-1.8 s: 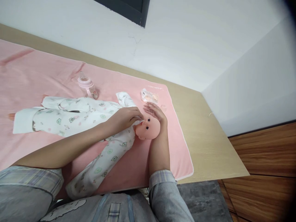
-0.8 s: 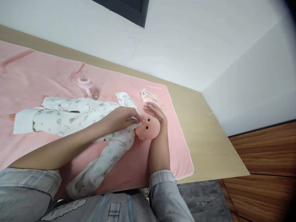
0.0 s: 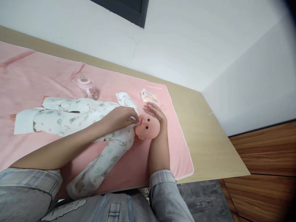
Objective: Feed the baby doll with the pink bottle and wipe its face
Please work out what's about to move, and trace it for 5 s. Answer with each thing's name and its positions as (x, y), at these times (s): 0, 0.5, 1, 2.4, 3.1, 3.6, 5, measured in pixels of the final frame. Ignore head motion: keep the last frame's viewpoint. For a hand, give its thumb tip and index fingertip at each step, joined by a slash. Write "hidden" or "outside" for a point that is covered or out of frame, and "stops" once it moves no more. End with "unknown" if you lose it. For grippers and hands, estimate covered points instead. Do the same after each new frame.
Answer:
folded white wipe: (134, 123) (135, 120) (137, 120) (135, 115) (130, 103) (128, 100) (151, 96)
left hand: (136, 121)/(137, 123) (137, 117)/(138, 118) (138, 116)/(140, 118) (137, 114)/(141, 111) (127, 98)/(131, 95) (122, 94)/(127, 92) (73, 70)/(70, 62)
right hand: (150, 105)/(148, 103) (149, 105)/(148, 103) (149, 105)/(148, 103) (151, 105)/(148, 103) (139, 115)/(124, 109) (130, 114)/(116, 106) (164, 97)/(163, 94)

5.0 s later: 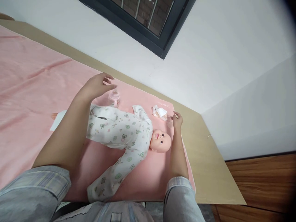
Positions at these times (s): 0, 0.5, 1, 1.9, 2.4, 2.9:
pink baby bottle: (114, 98) (115, 98) (118, 92) (155, 117) (162, 116) hidden
clear bottle cap: (172, 119) (171, 124) (174, 124) (168, 113) (178, 111) (179, 118)
left hand: (117, 87)/(113, 80) (118, 104)/(115, 94) (124, 96)/(120, 84) (155, 124)/(159, 107) (156, 126)/(161, 111) (128, 186)/(152, 189)
right hand: (175, 116)/(173, 112) (170, 124)/(176, 120) (172, 122)/(178, 120) (161, 122)/(169, 103) (168, 116)/(183, 103) (175, 120)/(185, 113)

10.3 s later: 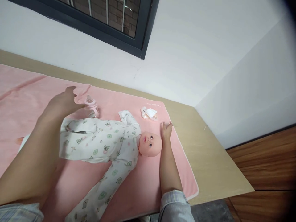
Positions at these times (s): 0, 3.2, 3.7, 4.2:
pink baby bottle: (92, 107) (92, 107) (93, 107) (105, 98)
left hand: (93, 105)/(77, 88) (91, 103)/(82, 90) (97, 109)/(91, 101) (110, 102)/(110, 90)

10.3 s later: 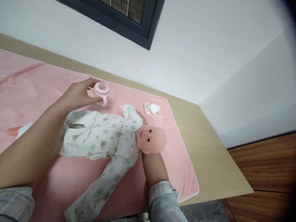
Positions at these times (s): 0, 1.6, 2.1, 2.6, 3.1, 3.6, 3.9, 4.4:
baby doll in white patterned pajamas: (103, 134) hidden (109, 145) (112, 148) (113, 148) (113, 144) stops
pink baby bottle: (101, 93) (93, 99) stops
folded white wipe: (154, 109) (154, 109) (154, 109) (154, 109) (154, 109) (154, 109) (163, 113) (149, 118)
left hand: (106, 93)/(101, 84) (146, 117)/(148, 116) (162, 129)/(157, 133) (162, 129)/(161, 132) (162, 133)/(160, 137) (160, 124)/(156, 124) (155, 112)/(152, 112) (160, 113)/(157, 119)

